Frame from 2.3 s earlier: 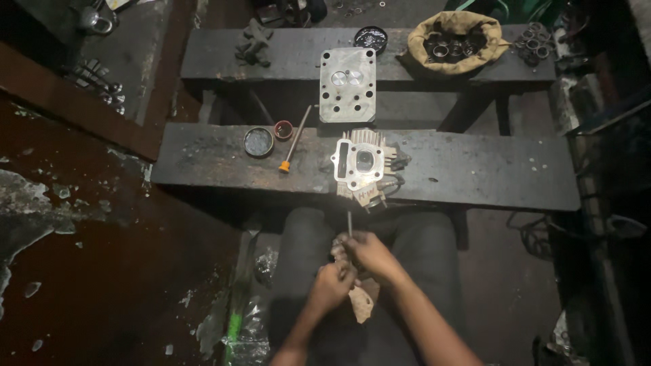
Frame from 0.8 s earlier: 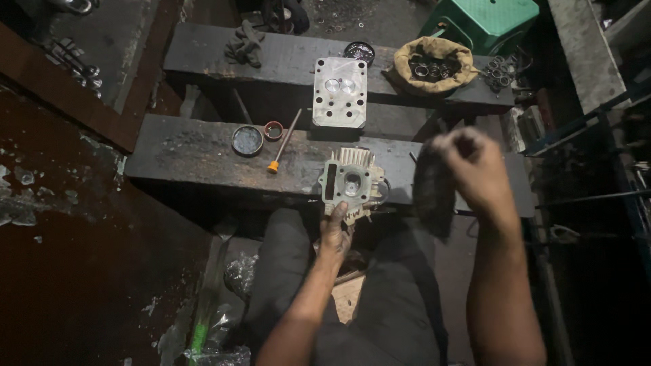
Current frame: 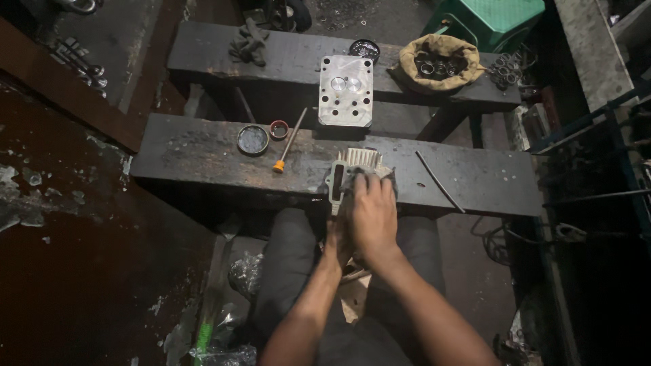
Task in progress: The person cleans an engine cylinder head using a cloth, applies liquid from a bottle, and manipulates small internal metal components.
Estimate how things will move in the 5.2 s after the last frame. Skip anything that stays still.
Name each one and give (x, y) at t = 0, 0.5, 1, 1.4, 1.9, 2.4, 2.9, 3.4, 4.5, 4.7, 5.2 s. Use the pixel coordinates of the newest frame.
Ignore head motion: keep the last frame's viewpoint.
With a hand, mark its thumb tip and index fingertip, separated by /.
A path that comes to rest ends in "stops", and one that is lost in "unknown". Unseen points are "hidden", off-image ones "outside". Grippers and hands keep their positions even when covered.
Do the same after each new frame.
grey patterned cloth: (368, 183) (395, 174) (385, 225) (363, 263) (364, 275) (374, 302) (387, 318) (396, 337) (392, 335) (398, 338) (411, 321)
small engine valve: hidden (379, 156) (395, 197) (388, 235) (390, 255) (392, 277) (406, 286) (416, 287) (413, 276) (423, 285) (426, 279)
left hand: (345, 216)/(355, 208) (350, 205)/(349, 194) (354, 203)/(347, 203) (341, 238)/(357, 242) (366, 246)/(367, 260) (374, 262)/(383, 246) (403, 276)/(396, 271) (407, 276)/(418, 265) (435, 283)/(418, 270) (439, 281)/(436, 266) (434, 273)/(435, 266)
right hand: (358, 198)/(359, 178) (391, 151)/(405, 142) (408, 227)/(413, 212) (403, 263)/(404, 253) (391, 290)/(373, 275) (385, 290)/(396, 272) (393, 297)/(402, 278) (416, 298)/(399, 286) (407, 297)/(398, 281) (412, 295)/(396, 280) (420, 283)/(414, 269)

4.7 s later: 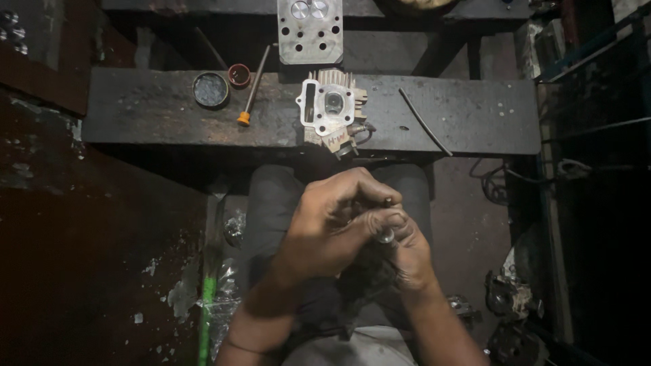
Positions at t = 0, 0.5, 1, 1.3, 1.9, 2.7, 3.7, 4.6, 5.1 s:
grey patterned cloth: (366, 277) (377, 260) (373, 265) (367, 269) (370, 268) (394, 259) (436, 198) (393, 197) (358, 207)
small engine valve: (387, 224) (388, 216) (384, 216) (378, 210) (382, 213) (401, 199) (426, 121) (408, 128) (408, 128)
left hand: (393, 217)/(392, 202) (388, 209)/(386, 202) (388, 208)/(384, 195) (370, 206)/(385, 201) (383, 202)/(378, 191) (411, 199)/(391, 190) (420, 132)/(425, 112) (382, 191)/(376, 190) (351, 194)/(362, 184)
right hand: (382, 235)/(367, 220) (387, 221)/(382, 208) (386, 228)/(371, 214) (391, 230)/(376, 213) (391, 224)/(375, 207) (405, 217)/(403, 196) (450, 192)/(456, 174) (432, 189)/(427, 179) (381, 212)/(372, 189)

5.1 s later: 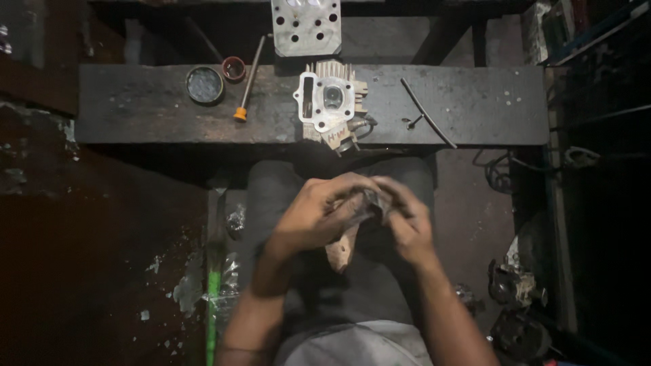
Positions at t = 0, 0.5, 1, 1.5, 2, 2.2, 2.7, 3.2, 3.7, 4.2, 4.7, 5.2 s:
small finned cylinder head: (331, 103) (336, 106) (327, 116) (314, 113) (308, 106) (313, 110) (324, 106) stops
grey patterned cloth: (366, 205) (383, 234) (389, 176) (361, 113) (359, 117) (344, 103) (347, 143) (348, 163) (346, 171) (327, 153) (321, 143) (290, 124)
small engine valve: hidden hidden hidden hidden hidden hidden hidden (334, 147) (337, 158) (302, 140) hidden hidden
left hand: (359, 194)/(371, 183) (322, 87)/(309, 76) (315, 84)/(311, 81) (297, 79)/(304, 87) (301, 77)/(311, 88) (301, 77)/(310, 90) (324, 121)/(340, 107) (314, 127)/(322, 134) (315, 135)/(319, 136) (299, 130)/(300, 124) (271, 113)/(267, 103) (283, 110)/(280, 98)
right hand: (390, 209)/(380, 185) (399, 216)/(385, 202) (384, 176)/(381, 159) (339, 118)/(349, 105) (316, 106)/(325, 93) (340, 90)/(349, 79) (364, 146)/(356, 133) (352, 160)/(346, 146) (350, 169)/(339, 153) (340, 152)/(332, 127) outside outside

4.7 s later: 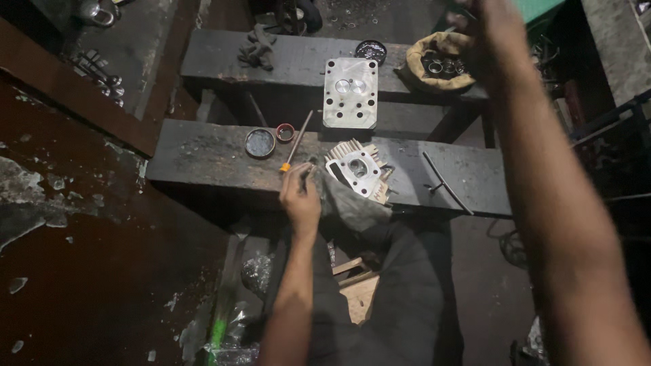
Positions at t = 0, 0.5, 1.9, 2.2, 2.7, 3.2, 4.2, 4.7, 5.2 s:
grey patterned cloth: (348, 201) (319, 182) (317, 193) stops
clear plastic bottle with green cap: hidden hidden (413, 14) (421, 70) (378, 318) (368, 294) (433, 360) (568, 183) (559, 183)
left hand: (310, 172)/(308, 164) (316, 170)/(315, 160) (304, 169)/(297, 152) (285, 175)/(279, 157) (354, 303)/(360, 271) (342, 272)/(333, 261) (393, 351)/(396, 315) (326, 263)/(313, 241) (324, 166)/(309, 150)
right hand: outside outside (398, 1)/outside (407, 131)/(423, 62) (378, 329)/(356, 267) (364, 310)/(361, 252) outside/(378, 320) (532, 178)/(594, 171) (518, 185)/(571, 173)

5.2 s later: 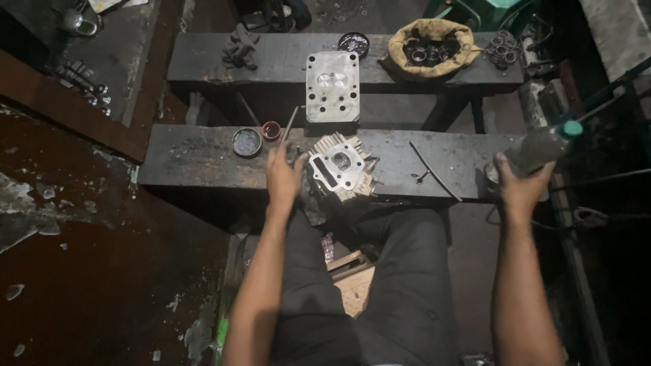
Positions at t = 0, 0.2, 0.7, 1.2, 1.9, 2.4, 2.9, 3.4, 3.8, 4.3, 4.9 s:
grey patterned cloth: (305, 188) (306, 188) (296, 219) (362, 248) (379, 274) (374, 278) (377, 272) (377, 277) (385, 276) (406, 284) (394, 273)
small engine valve: hidden hidden hidden (327, 229) (357, 234) (357, 240) (358, 240) (354, 240) (405, 195) (404, 191) (403, 187)
left hand: (304, 156)/(289, 142) (298, 151)/(293, 146) (290, 199)/(292, 192) (311, 206)/(317, 205) (354, 220)/(359, 223) (362, 230)/(351, 225) (362, 230)/(356, 229) (361, 224)/(359, 218) (409, 189)/(410, 176) (409, 185)/(412, 180) (400, 237)/(397, 233)
right hand: (498, 160)/(548, 144) (494, 169)/(536, 159) (375, 222)/(372, 199) (369, 227)/(355, 214) (368, 230)/(358, 232) (362, 232)/(350, 226) (363, 231)/(357, 226) (369, 229)/(354, 227) (389, 249)/(373, 243) (417, 258)/(400, 249) (405, 257)/(407, 255)

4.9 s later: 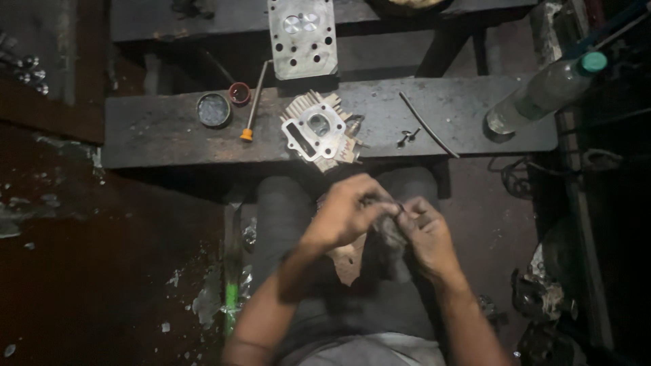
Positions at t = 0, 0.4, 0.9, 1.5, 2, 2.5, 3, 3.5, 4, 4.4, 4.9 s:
small finned cylinder head: (318, 129) (316, 134) (329, 139) (324, 133) (333, 137) stops
grey patterned cloth: (391, 239) (401, 220) (383, 221) (323, 161) (323, 184) (340, 187) (331, 184) (322, 182) (346, 188) (358, 165) (364, 164)
left hand: (392, 208)/(390, 203) (288, 104)/(268, 97) (316, 92)/(304, 116) (315, 116)/(302, 121) (336, 126)/(315, 130) (333, 121)/(311, 129) (333, 123)/(309, 132) (332, 124)/(306, 134) (330, 122)/(303, 134) (332, 119)/(312, 130) (332, 117)/(308, 124)
right hand: (401, 224)/(403, 221) (427, 224)/(410, 218) (390, 209)/(387, 193) (320, 174)/(320, 155) (323, 178)/(322, 162) (328, 177)/(326, 161) (333, 181)/(335, 179) (328, 168)/(323, 161) (350, 176)/(344, 168) (334, 168)/(338, 161) (327, 169)/(332, 160)

